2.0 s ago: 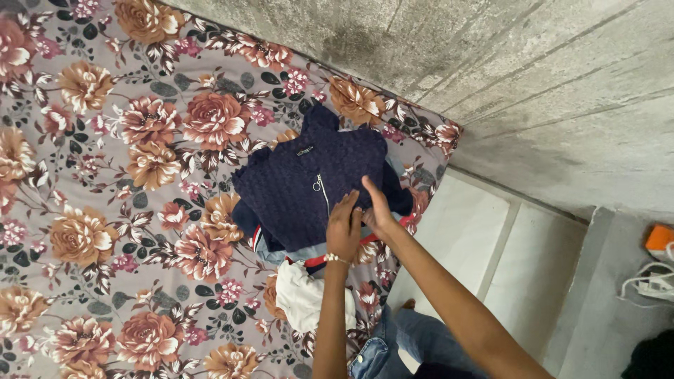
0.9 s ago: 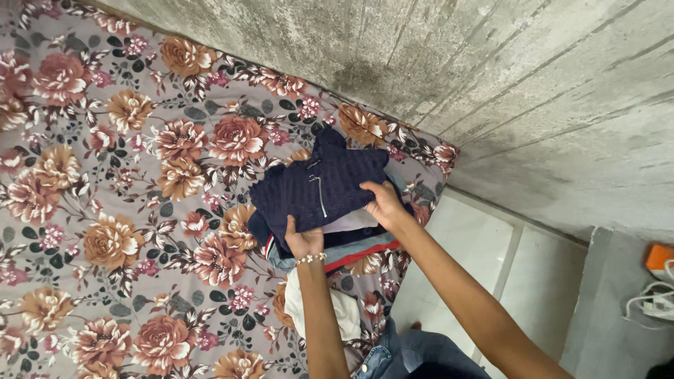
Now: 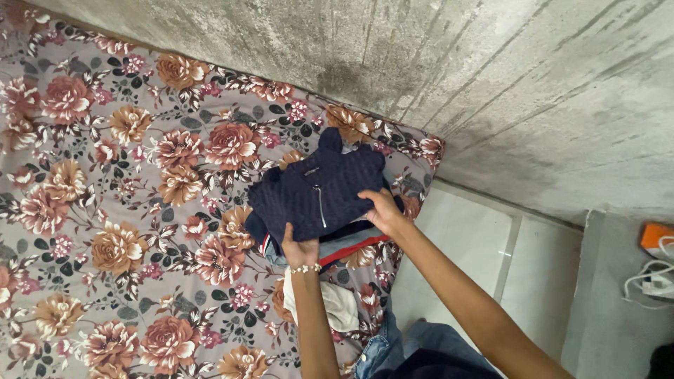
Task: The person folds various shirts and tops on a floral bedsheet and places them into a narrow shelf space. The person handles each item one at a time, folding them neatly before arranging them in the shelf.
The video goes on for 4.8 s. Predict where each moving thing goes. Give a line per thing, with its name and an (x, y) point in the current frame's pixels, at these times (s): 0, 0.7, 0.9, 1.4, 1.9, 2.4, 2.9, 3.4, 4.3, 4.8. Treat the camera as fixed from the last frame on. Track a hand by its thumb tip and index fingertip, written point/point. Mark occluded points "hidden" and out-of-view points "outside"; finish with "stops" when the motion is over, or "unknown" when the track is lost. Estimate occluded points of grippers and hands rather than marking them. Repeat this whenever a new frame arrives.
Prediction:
navy knit zip-neck top: (318, 193) (338, 206) (341, 210) (344, 213) (343, 213) (344, 219) (347, 228) (381, 246) (632, 359) outside
left hand: (290, 223)/(294, 210) (307, 205)/(266, 214) (311, 205)/(278, 212) (313, 210)/(304, 204) (313, 209)/(308, 202) (310, 211)/(315, 206) (299, 224)/(314, 217) (325, 235)/(342, 227) (554, 279)/(566, 281) outside
right hand: (361, 194)/(363, 189) (382, 203)/(406, 187) (376, 196)/(403, 175) (376, 202)/(398, 177) (365, 202)/(376, 182) (358, 203)/(360, 192) (384, 199)/(374, 201) (433, 226)/(415, 221) outside outside

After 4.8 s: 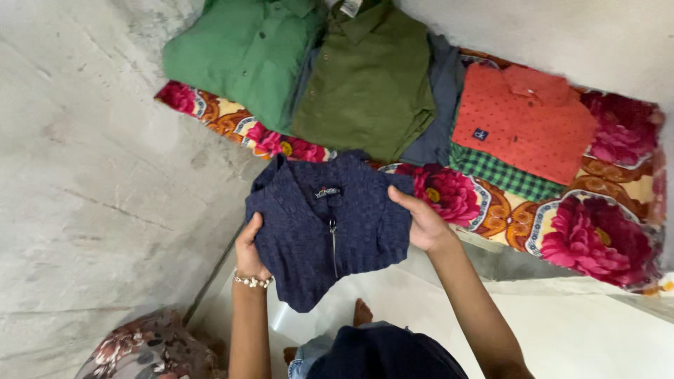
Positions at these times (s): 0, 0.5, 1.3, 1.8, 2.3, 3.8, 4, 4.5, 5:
navy knit zip-neck top: (329, 226) (397, 133) (489, 91) (485, 96) (486, 99) (496, 101) stops
left hand: (257, 216)/(279, 205) (331, 82)/(356, 85) (459, 22)/(474, 36) (461, 31)/(468, 44) (466, 40)/(458, 48) (466, 146)/(467, 106) (459, 153)/(462, 112) (446, 168)/(452, 130) (442, 173)/(447, 137)
right hand: (392, 191)/(374, 190) (491, 107)/(460, 103) (593, 63)/(564, 65) (574, 69)/(554, 71) (576, 71)/(568, 74) (474, 149)/(509, 128) (469, 153)/(504, 134) (462, 166)/(490, 147) (457, 171)/(486, 155)

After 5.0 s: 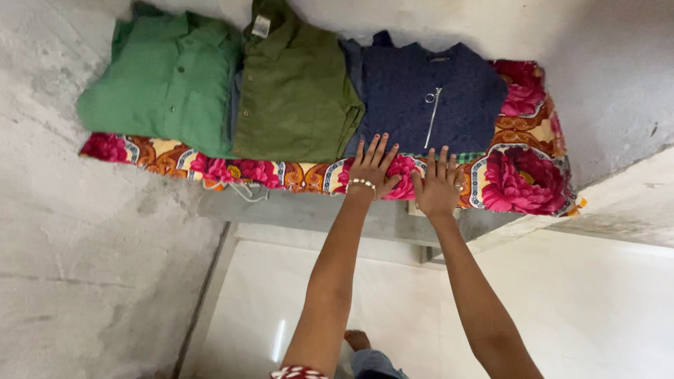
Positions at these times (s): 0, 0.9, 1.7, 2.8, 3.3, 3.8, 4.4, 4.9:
left hand: (401, 178)/(395, 145) (284, 295)/(240, 269) outside outside outside outside outside outside
right hand: (413, 173)/(433, 151) (275, 276)/(272, 238) outside outside outside outside outside outside

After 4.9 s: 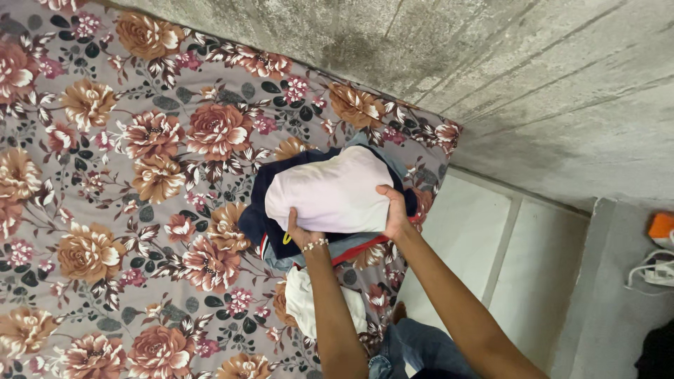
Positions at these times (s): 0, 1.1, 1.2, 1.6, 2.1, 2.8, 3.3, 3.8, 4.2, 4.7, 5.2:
pale pink and lilac garment: (332, 193) (404, 212) (429, 218) (591, 258) outside outside hidden outside outside outside outside
left hand: (293, 209)/(295, 196) (348, 250)/(364, 228) (380, 254)/(395, 232) (560, 282)/(586, 265) outside outside unknown
right hand: (380, 189)/(363, 188) (515, 266)/(483, 245) (558, 282)/(523, 257) outside outside outside unknown

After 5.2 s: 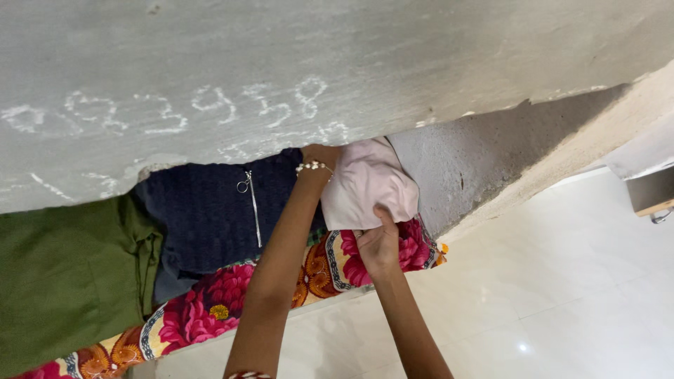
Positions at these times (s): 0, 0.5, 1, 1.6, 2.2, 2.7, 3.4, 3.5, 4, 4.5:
left hand: (336, 107)/(332, 114) (360, 107)/(347, 115) (375, 148)/(350, 144) (361, 209)/(343, 174) (352, 263)/(336, 230) outside outside outside outside outside
right hand: (376, 208)/(373, 197) (390, 201)/(378, 191) (388, 231)/(415, 211) (357, 230)/(378, 194) (350, 266)/(363, 230) outside outside outside outside outside

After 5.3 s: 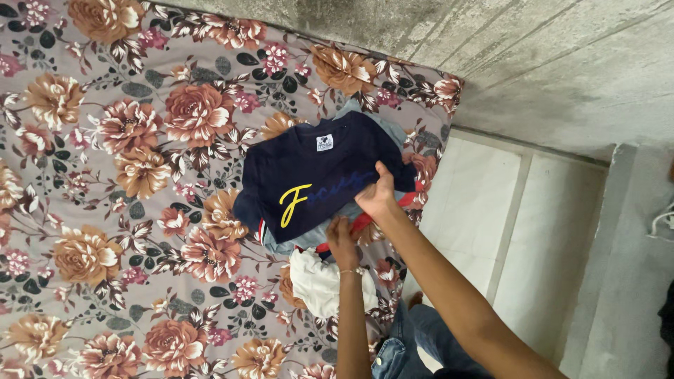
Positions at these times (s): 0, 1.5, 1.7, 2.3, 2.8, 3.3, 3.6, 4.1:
navy Focus T-shirt: (321, 176) (328, 182) (325, 185) (330, 198) (387, 219) (654, 276) outside outside
left hand: (340, 219)/(337, 214) (277, 192)/(277, 192) (267, 198)/(278, 191) (251, 224)/(273, 207) (295, 244)/(321, 225) (516, 242)/(554, 232) outside outside
right hand: (377, 161)/(356, 157) (382, 172)/(390, 167) (400, 166)/(389, 162) (430, 167)/(404, 156) (529, 212)/(495, 189) outside outside outside

